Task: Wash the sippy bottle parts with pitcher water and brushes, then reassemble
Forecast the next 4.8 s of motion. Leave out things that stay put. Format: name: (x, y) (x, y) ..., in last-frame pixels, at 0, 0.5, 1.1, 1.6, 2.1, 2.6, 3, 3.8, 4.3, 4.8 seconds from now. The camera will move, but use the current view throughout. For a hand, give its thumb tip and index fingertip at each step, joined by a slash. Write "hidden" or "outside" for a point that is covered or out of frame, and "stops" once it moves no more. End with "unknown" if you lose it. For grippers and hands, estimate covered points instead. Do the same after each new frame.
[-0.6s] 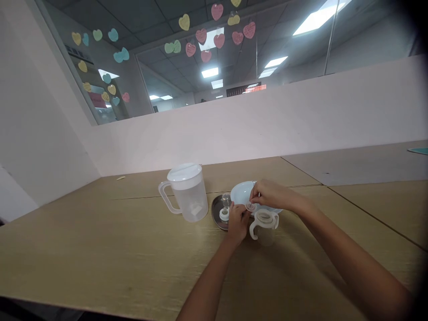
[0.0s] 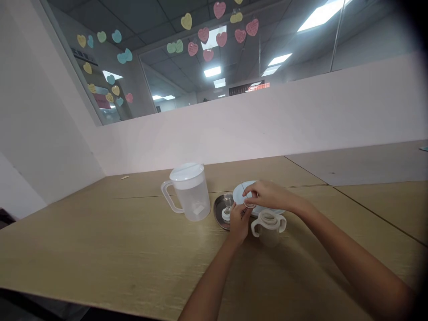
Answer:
left hand: (253, 205)/(258, 210) (250, 207)/(255, 214) (250, 206)/(255, 210) (250, 208)/(254, 212) (251, 208)/(255, 215) (251, 207)/(257, 216) (253, 208)/(259, 215) (254, 208)/(258, 209) (252, 208)/(258, 210) (246, 205)/(251, 200)
right hand: (246, 200)/(247, 202) (243, 201)/(257, 211) (244, 199)/(254, 208) (247, 199)/(260, 210) (251, 196)/(265, 212) (254, 201)/(264, 214) (260, 207)/(267, 219) (274, 182)/(274, 184) (256, 204)/(251, 203) (250, 193)/(253, 200)

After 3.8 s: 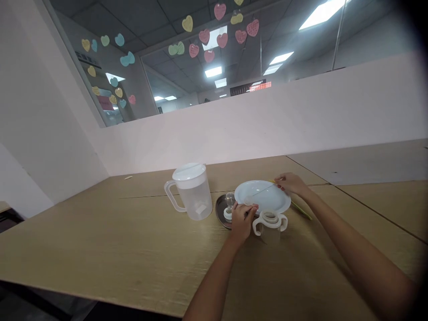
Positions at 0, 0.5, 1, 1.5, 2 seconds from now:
silicone nipple with weighted straw: (253, 210) (250, 201) (251, 197) (260, 184) (253, 188)
left hand: (256, 207)/(260, 208) (254, 207)/(260, 209) (247, 204)/(253, 200) (229, 201)/(234, 195) (229, 206)/(230, 201)
right hand: (276, 181)/(276, 183) (257, 203)/(253, 202) (252, 192)/(255, 199) (257, 183)/(259, 188) (252, 190)/(252, 195)

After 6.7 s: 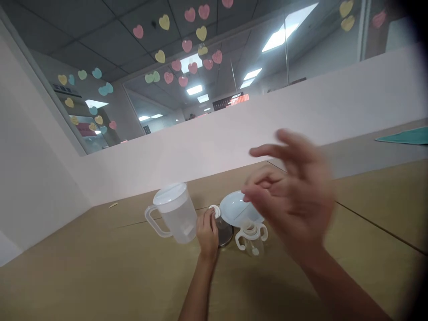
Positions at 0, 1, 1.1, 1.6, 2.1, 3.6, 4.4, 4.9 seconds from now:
silicone nipple with weighted straw: (249, 226) hidden hidden (234, 228) (240, 224) (237, 225) stops
white screw collar ring: hidden (236, 225) (235, 224) (256, 207) (246, 226) stops
right hand: (248, 190)/(276, 139) (239, 230)/(230, 221) (238, 228)/(230, 219) (253, 209)/(254, 199) (248, 227)/(243, 218) (256, 244)/(244, 238) (253, 251)/(239, 245) (254, 230)/(246, 216)

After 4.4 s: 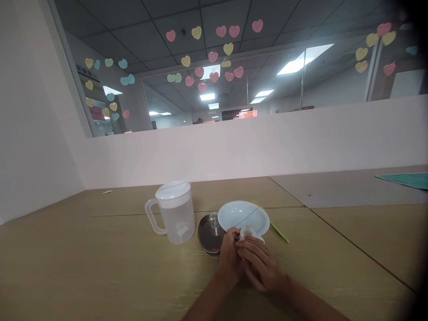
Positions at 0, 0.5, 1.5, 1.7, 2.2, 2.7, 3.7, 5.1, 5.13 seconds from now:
left hand: (248, 246)/(242, 232) (252, 247)/(246, 228) (257, 251)/(247, 228) (256, 251)/(246, 228) (257, 251)/(246, 227) (257, 252)/(248, 228) (260, 254)/(249, 228) (257, 251)/(242, 230) (257, 251)/(242, 232)
right hand: (250, 263)/(238, 253) (254, 242)/(248, 225) (251, 226)/(247, 223) (252, 224)/(250, 223) (261, 219)/(258, 226) (253, 224)/(252, 229) (255, 225)/(252, 229) (259, 244)/(257, 231) (260, 245)/(257, 231)

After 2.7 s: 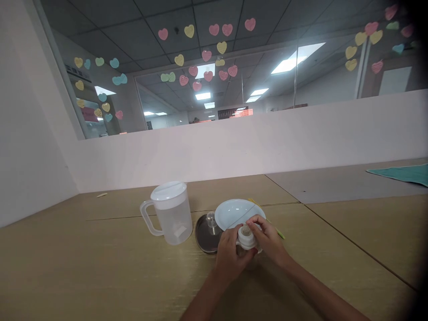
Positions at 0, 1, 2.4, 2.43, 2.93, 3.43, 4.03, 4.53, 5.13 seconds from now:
left hand: (254, 249)/(244, 226) (257, 251)/(245, 226) (253, 249)/(239, 229) (253, 249)/(239, 230) (250, 250)/(240, 230) (254, 250)/(240, 222) (257, 255)/(245, 227) (253, 250)/(240, 227) (212, 220)/(215, 213)
right hand: (249, 222)/(249, 227) (250, 223)/(248, 228) (255, 242)/(252, 229) (256, 243)/(253, 229) (251, 258)/(244, 253) (251, 233)/(250, 218) (246, 238)/(248, 228) (244, 237)/(247, 222) (243, 239)/(246, 229)

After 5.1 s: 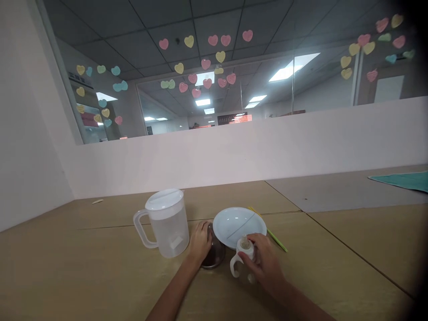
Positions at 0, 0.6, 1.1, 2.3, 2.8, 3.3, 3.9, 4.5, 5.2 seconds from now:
clear dome bottle cap: (208, 233) (224, 223) (247, 242) (243, 241) (246, 244) (246, 243) (246, 245) (248, 244) (253, 228)
left hand: (210, 229)/(213, 222) (224, 227)/(218, 218) (250, 253)/(246, 234) (246, 260)/(238, 235) (248, 262)/(238, 236) (249, 261)/(241, 236) (251, 263)/(242, 234) (251, 267)/(240, 231) (255, 272)/(238, 233)
right hand: (242, 252)/(246, 241) (242, 252)/(245, 241) (246, 251)/(252, 226) (244, 258)/(245, 231) (249, 258)/(248, 232) (245, 255)/(249, 232) (244, 254)/(252, 233) (244, 253)/(248, 232) (261, 230)/(261, 215)

